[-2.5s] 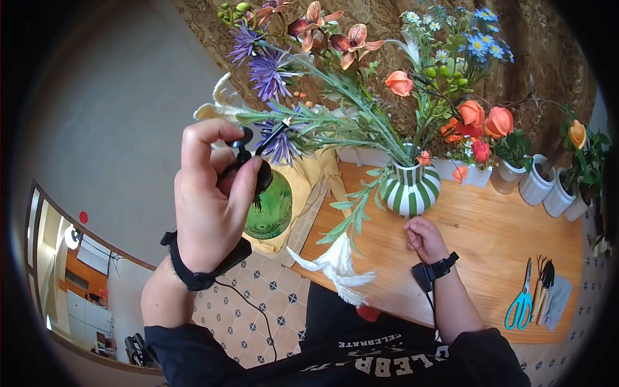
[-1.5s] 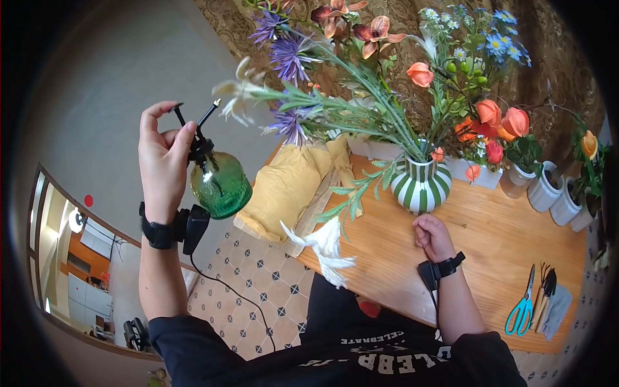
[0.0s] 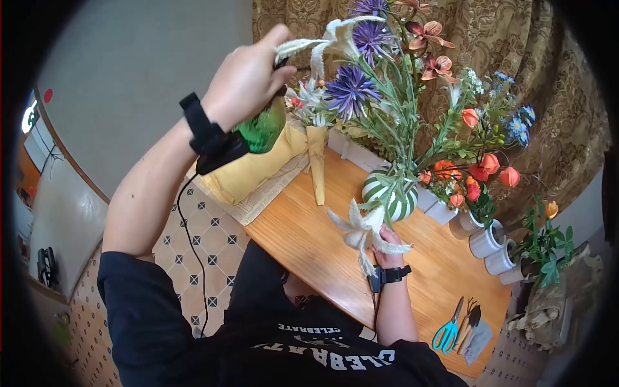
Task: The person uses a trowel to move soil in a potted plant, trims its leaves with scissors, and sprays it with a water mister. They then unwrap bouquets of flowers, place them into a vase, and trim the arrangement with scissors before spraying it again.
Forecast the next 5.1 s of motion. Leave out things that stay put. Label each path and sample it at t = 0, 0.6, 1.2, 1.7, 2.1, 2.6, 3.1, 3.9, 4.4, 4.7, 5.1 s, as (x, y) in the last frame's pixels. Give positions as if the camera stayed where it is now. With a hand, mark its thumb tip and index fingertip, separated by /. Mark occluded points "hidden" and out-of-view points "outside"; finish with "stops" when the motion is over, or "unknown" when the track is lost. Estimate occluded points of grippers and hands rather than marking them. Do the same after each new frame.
green glass spray mister: (261, 122) (293, 180) (287, 200) (309, 203) (311, 240) (320, 227) (317, 236) (320, 238) (336, 265) (338, 268) (386, 263)
left hand: (292, 65)/(294, 38) (299, 144)/(307, 101) (285, 168)/(291, 137) (307, 174)/(315, 142) (308, 216)/(312, 185) (324, 242)/(322, 204) (334, 266)/(339, 230) (302, 259)/(303, 229) (330, 284)/(339, 249) (333, 284)/(341, 250) (329, 281)/(336, 254)
right hand: (381, 226)/(374, 227) (381, 228)/(375, 228) (380, 228)/(374, 229) (380, 228)/(374, 229) (380, 228)/(374, 229) (379, 225)/(375, 226) (342, 240)/(339, 234) (336, 247)/(336, 235) (356, 276)/(355, 263) (372, 273)/(354, 262) (447, 269)/(417, 264)

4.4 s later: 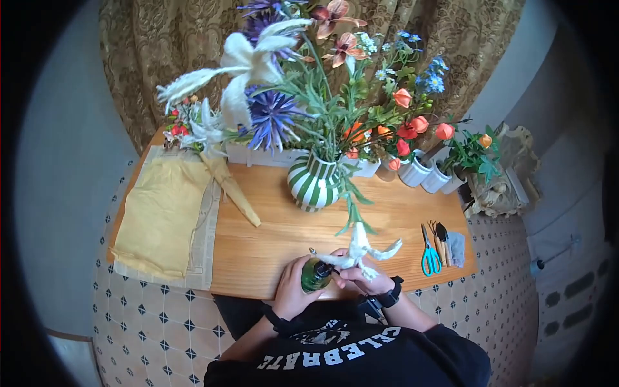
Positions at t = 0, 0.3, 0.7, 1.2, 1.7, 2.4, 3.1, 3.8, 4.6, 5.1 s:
green glass spray mister: (316, 274) (320, 275) (356, 245) (432, 192) (421, 194) (381, 221) (320, 246) (234, 223) (194, 225) (318, 250)
left hand: (321, 290)/(307, 258) (322, 287)/(310, 258) (316, 287)/(306, 262) (312, 284)/(310, 271) (312, 285)/(310, 274) (312, 286)/(311, 275) (311, 286)/(310, 276) (309, 290)/(308, 279) (311, 293)/(310, 281) (306, 289)/(308, 284)
right hand: (342, 272)/(331, 262) (354, 262)/(331, 262) (410, 221)/(383, 230) (482, 179)/(456, 178) (484, 179)/(446, 175) (427, 212)/(402, 212) (366, 233)/(346, 235) (276, 204)/(259, 208) (226, 216)/(215, 217) (354, 250)/(337, 245)

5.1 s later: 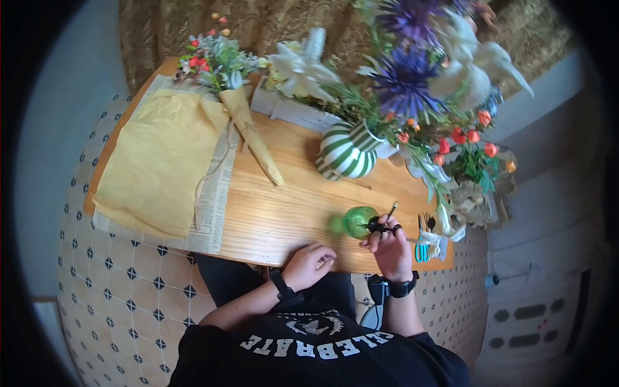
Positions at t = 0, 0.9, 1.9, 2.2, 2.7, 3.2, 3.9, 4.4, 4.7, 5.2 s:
green glass spray mister: (364, 223) (448, 270) (454, 276) (456, 280) (457, 287) (457, 282) (448, 276) (486, 257) (520, 241) (543, 207)
green and white striped vase of flowers: (348, 151) (357, 155) (367, 172) (367, 170) (360, 167) (358, 169) (363, 170) (353, 166) stops
left hand: (330, 260)/(332, 255) (374, 147)/(375, 118) (398, 159)/(383, 152) (386, 162)/(375, 154) (373, 153)/(360, 135) (379, 153)/(368, 128) (383, 161)/(369, 135) (350, 173)/(344, 142) (322, 163)/(316, 149) (307, 159)/(307, 156)
right hand: (402, 228)/(382, 220) (467, 283)/(457, 273) (471, 289)/(462, 279) (473, 292)/(465, 283) (474, 298)/(466, 289) (475, 293)/(466, 285) (476, 283)/(458, 274) (525, 263)/(505, 256) (562, 244)/(541, 239) (583, 202)/(566, 199)

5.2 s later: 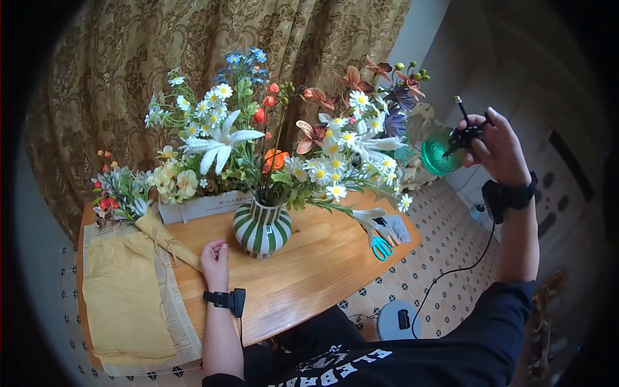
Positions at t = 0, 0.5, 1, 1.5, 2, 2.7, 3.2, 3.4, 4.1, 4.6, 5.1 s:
green glass spray mister: (446, 151) (440, 159) (369, 270) (254, 310) (193, 309) (242, 294) (333, 305) (335, 304) (313, 335) (301, 320) (317, 284)
left hand: (224, 245)/(223, 242) (222, 245)/(221, 243) (223, 245)/(222, 243) (225, 245)/(224, 244) (227, 246)/(225, 243) (221, 244)/(220, 242) (221, 246)/(220, 243) (221, 250)/(219, 246) (321, 343)/(295, 320) (311, 332)/(279, 311) (325, 308)/(296, 281)
right hand: (489, 110)/(466, 124) (472, 113)/(455, 135) (438, 236)/(398, 252) (322, 276)/(288, 293) (269, 240)/(222, 281) (292, 237)/(259, 262) (367, 283)/(346, 292) (368, 290)/(346, 298) (334, 322)/(319, 331) (326, 324)/(307, 292) (317, 285)/(308, 273)

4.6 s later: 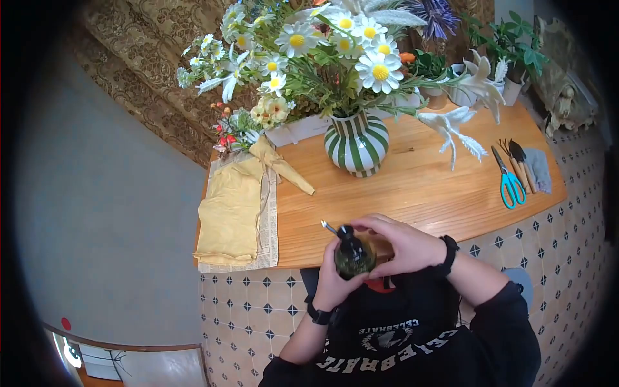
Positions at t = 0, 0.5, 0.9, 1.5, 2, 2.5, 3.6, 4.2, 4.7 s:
green glass spray mister: (353, 254) (396, 218) (449, 145) (464, 143) (462, 146) (462, 149) (460, 148) (459, 150) (485, 158)
green and white striped vase of flowers: (356, 142) (356, 142) (356, 142) (357, 144) (357, 144) (351, 137) (327, 153) (320, 155) (320, 155)
left hand: (370, 273)/(344, 238) (399, 251)/(373, 208) (335, 225)/(323, 209) (348, 129)/(341, 107) (352, 127)/(340, 99) (346, 118)/(338, 101) (322, 130)/(312, 123) (298, 151)/(285, 143) (287, 172)/(293, 165)
right hand: (371, 270)/(357, 223) (392, 218)/(387, 201) (440, 142)/(441, 133) (469, 133)/(467, 127) (467, 135)/(465, 126) (467, 135)/(465, 127) (465, 137)/(461, 128) (464, 135)/(462, 129) (484, 146)/(486, 142)

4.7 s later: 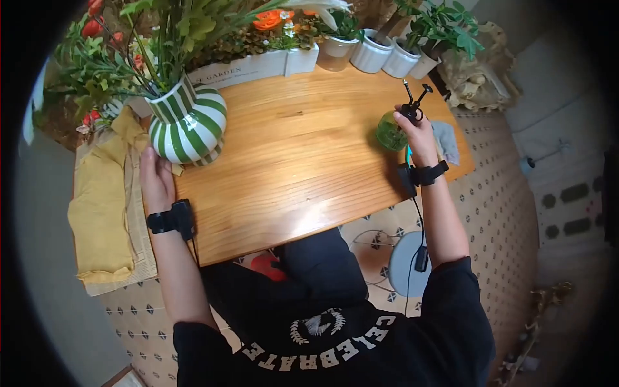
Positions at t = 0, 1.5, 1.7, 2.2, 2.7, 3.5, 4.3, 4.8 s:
green glass spray mister: (396, 128) (383, 102) (382, 101) (382, 96) stops
left hand: (148, 151)/(156, 140) (150, 153)/(154, 149) stops
right hand: (396, 115)/(398, 111) (378, 99)/(384, 90) (377, 108)/(385, 92) (378, 103)/(390, 89) (429, 161)/(431, 159) (418, 174)/(423, 160) (430, 154)/(433, 148) (434, 162)/(438, 160)

